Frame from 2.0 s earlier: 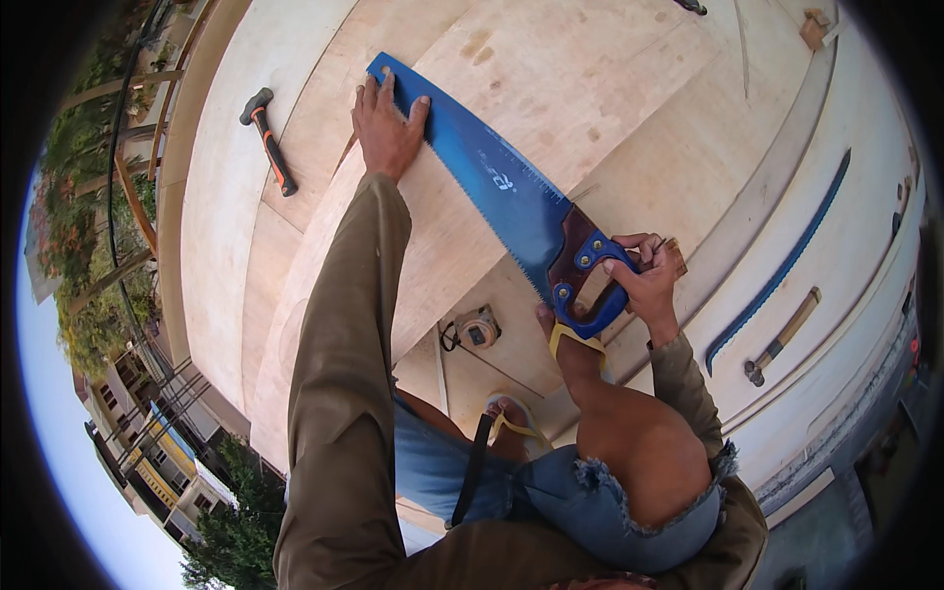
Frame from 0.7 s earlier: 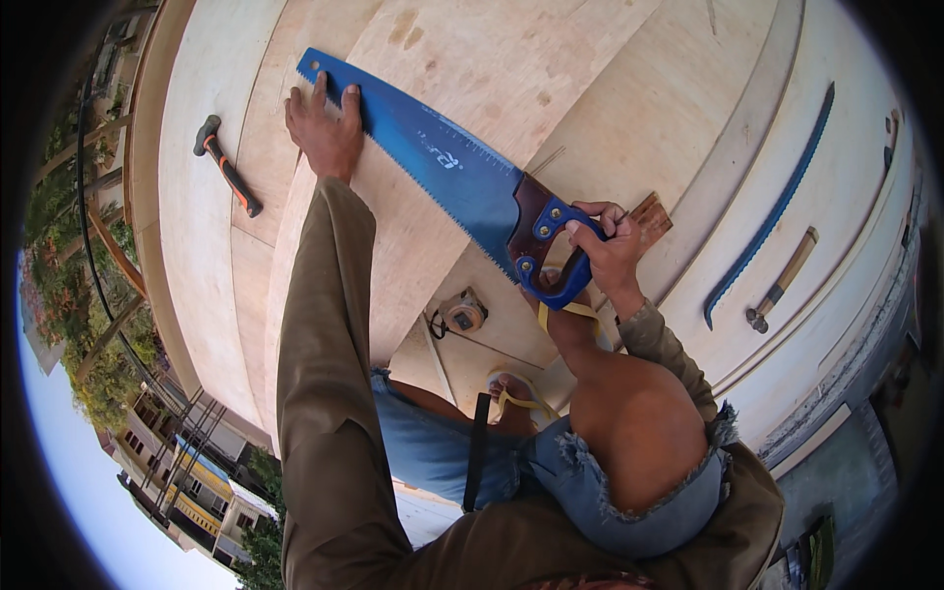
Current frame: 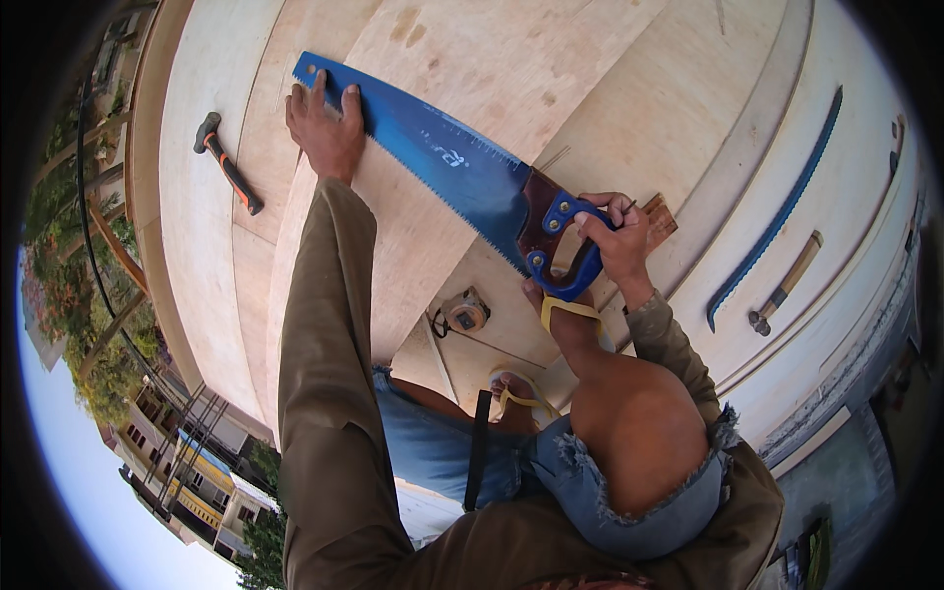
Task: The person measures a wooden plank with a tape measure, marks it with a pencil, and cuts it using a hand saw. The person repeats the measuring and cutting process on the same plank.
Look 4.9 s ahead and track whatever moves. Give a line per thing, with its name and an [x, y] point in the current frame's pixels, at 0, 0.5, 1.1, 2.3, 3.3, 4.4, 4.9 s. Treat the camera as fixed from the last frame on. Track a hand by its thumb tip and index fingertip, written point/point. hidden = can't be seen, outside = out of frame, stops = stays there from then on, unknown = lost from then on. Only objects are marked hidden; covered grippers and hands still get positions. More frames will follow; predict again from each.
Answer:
tape measure: [465, 313] [465, 313] [465, 313] [465, 313] [461, 308] [411, 98] [397, 90]
thin nail-like marking tool: [627, 211] [628, 208] [633, 207] [630, 202] hidden [436, 47] [453, 39]
left hand: [355, 89]/[322, 72] [357, 88]/[324, 71] [360, 85]/[328, 69] [364, 85]/[347, 74] [399, 91]/[362, 77] [397, 65]/[398, 95] [404, 110]/[399, 106]
right hand: [580, 214]/[608, 221] [585, 213]/[617, 220] [588, 211]/[617, 220] [589, 209]/[603, 212] [482, 325]/[467, 306] [397, 71]/[426, 69] [422, 65]/[437, 60]

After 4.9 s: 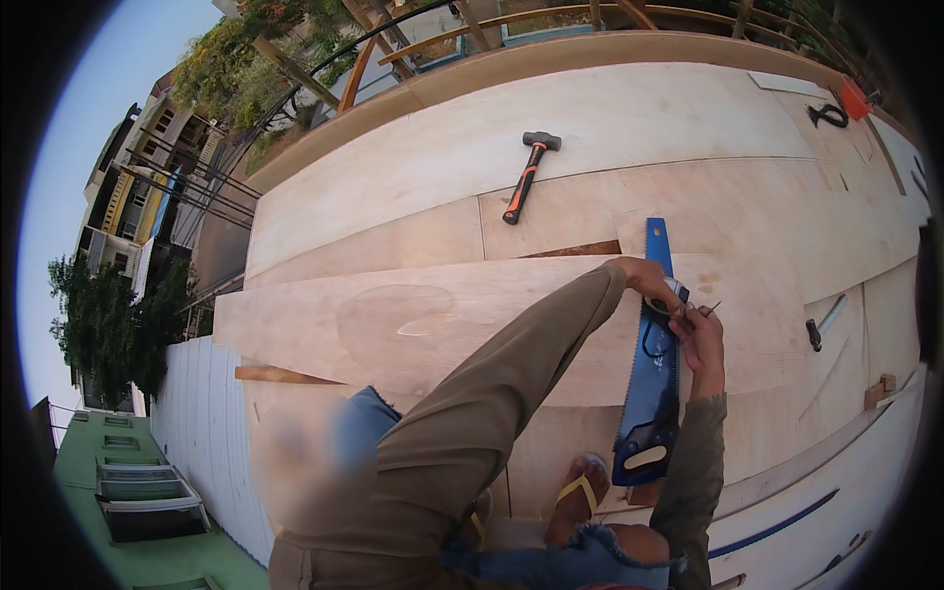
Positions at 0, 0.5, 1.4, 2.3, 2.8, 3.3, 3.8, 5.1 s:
tape measure: [668, 296] [655, 301] [647, 310] [648, 314] [619, 376] [617, 375] [617, 370] [540, 284]
thin nail-like marking tool: [712, 308] [824, 365] [802, 388] [714, 393] stops
left hand: [675, 314]/[656, 302] [650, 315]/[644, 265] [634, 318]/[642, 264] [637, 325]/[638, 287] [603, 393]/[583, 371] [603, 391]/[583, 368] [604, 385]/[582, 364] [660, 304]/[660, 250]
right hand: [690, 301]/[694, 307] [801, 347]/[809, 359] [784, 370]/[790, 384] [678, 382]/[701, 395] stops

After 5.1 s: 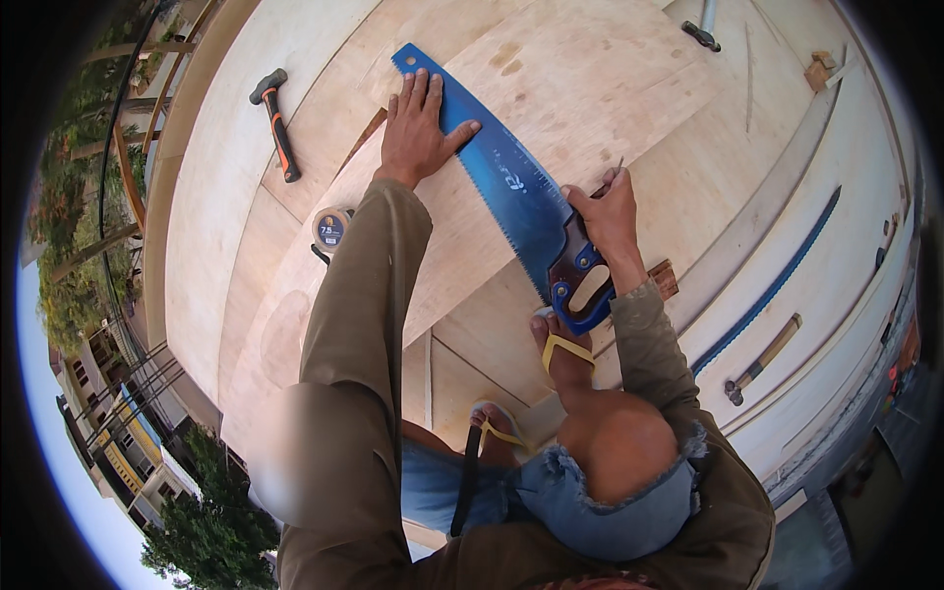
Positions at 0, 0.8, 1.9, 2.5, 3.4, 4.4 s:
thin nail-like marking tool: [614, 173] [607, 216] [604, 217] [609, 215] [457, 69] [580, 204]
right hand: [565, 184]/[599, 178] [580, 215]/[602, 218] [581, 218]/[608, 223] [584, 210]/[610, 218] [460, 70]/[467, 72] [592, 213]/[592, 209]

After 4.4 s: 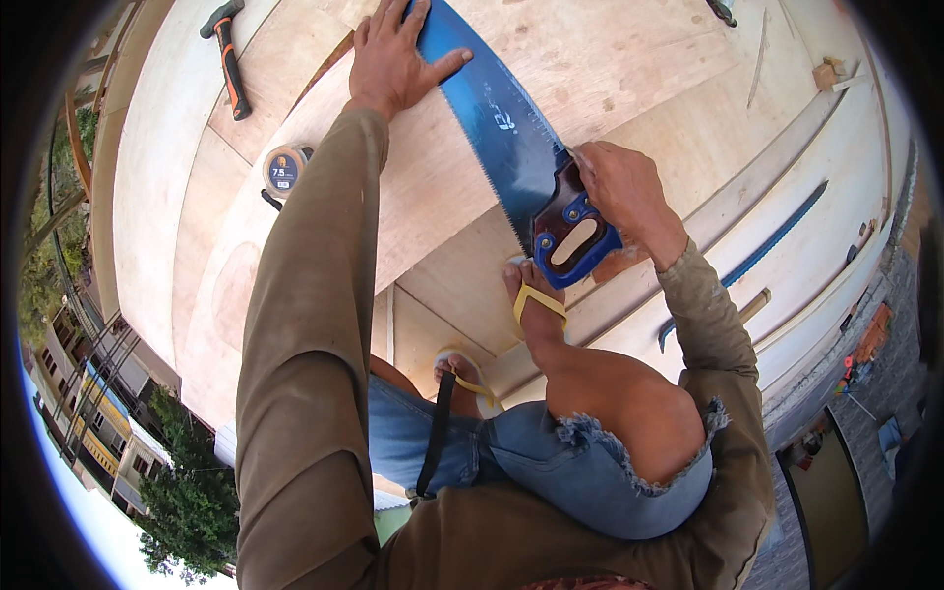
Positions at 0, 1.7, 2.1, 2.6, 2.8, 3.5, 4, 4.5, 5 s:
blue hand saw: [510, 145] [719, 200] [719, 200] [719, 200] [719, 200] [717, 194] [716, 196] [718, 189] [726, 195]
tape measure: [285, 170] [291, 175] [425, 235] [648, 312] [642, 320] stops
long plywood plank: [406, 177] [406, 177] [406, 177] [406, 177] [406, 177] [374, 164] [285, 166] [297, 175] [307, 179]
thin nail-like marking tool: [572, 152] [714, 261] [698, 270] hidden hidden hidden hidden hidden hidden
left hand: [463, 56]/[419, 0] [312, 178]/[269, 133] [431, 263]/[421, 197] [636, 329]/[646, 290] [591, 256]/[596, 226] [327, 60]/[314, 91] [182, 163]/[189, 182] [196, 155]/[194, 180] [204, 159]/[196, 180]
right hand: [585, 164]/[585, 158] [708, 256]/[699, 260] [697, 273]/[693, 276] [647, 301]/[644, 290] [649, 303]/[670, 298] [663, 252]/[677, 245] [664, 254]/[680, 249] [685, 252]/[675, 254] [700, 259]/[699, 255]

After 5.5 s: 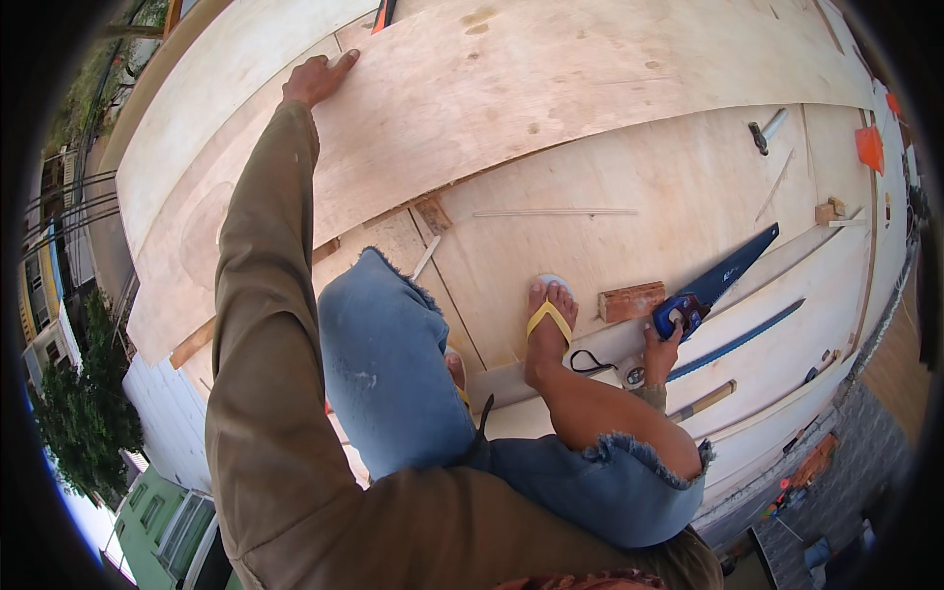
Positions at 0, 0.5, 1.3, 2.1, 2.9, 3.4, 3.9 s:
blue hand saw: [718, 280] [734, 287] [693, 155] [700, 154] [843, 276] [824, 376] [673, 213]
long plywood plank: [398, 130] [398, 133] [396, 132] [372, 154] [426, 130] [409, 114] [404, 118]
left hand: [358, 56]/[320, 64] [349, 48]/[317, 65] [365, 88]/[337, 68] [363, 151]/[353, 133] [427, 47]/[396, 38] [411, 36]/[379, 17] [411, 51]/[379, 36]
right hand: [658, 333]/[677, 316] [687, 329]/[699, 317] [671, 264]/[672, 247] [706, 237]/[701, 236] [834, 466]/[841, 443] [742, 562]/[758, 527] [641, 369]/[641, 358]

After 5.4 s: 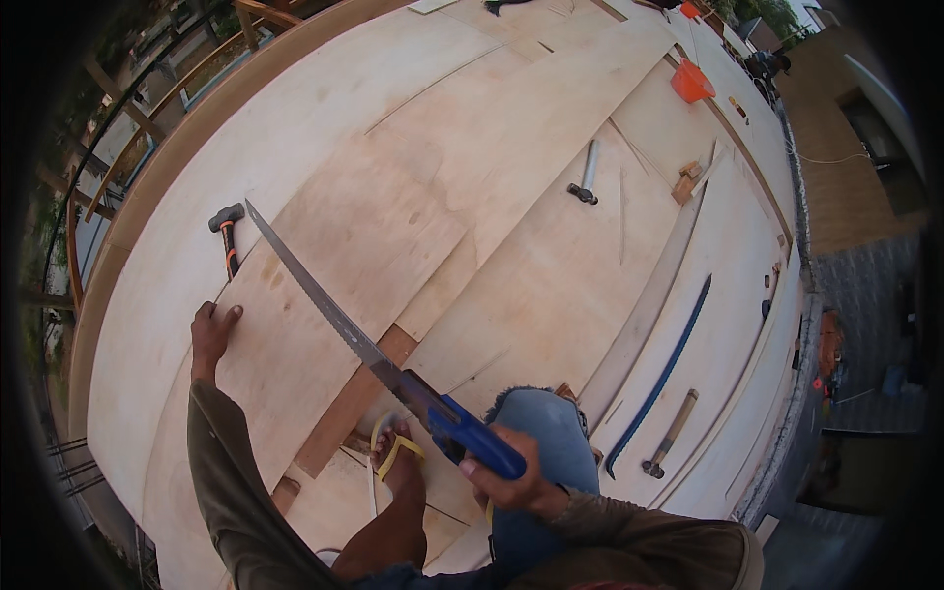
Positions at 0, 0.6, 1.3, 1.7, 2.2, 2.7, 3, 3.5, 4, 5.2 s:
blue hand saw: [366, 351] [390, 331] [413, 336] [407, 339] [412, 337] [415, 343] [410, 343] [378, 351] [366, 362] [367, 362]
long plywood plank: [273, 361] [279, 369] [284, 372] [294, 371] [290, 367] [289, 380] [296, 375] [312, 379] [317, 384] [322, 377]
left hand: [236, 308]/[218, 314] [239, 295]/[224, 306] [245, 286]/[231, 300] [246, 281]/[235, 294] [227, 275]/[225, 290] [239, 278]/[242, 306] [254, 268]/[256, 297] [271, 278]/[270, 295] [277, 280]/[275, 296] [290, 264]/[288, 287]
right hand: [466, 463]/[470, 453] [498, 419]/[486, 412] [518, 387]/[511, 392] [505, 392]/[500, 395] [520, 407]/[507, 405] [506, 453]/[501, 424] [496, 460]/[491, 428] [468, 447]/[463, 398] [451, 450]/[446, 403] [439, 449]/[433, 401]

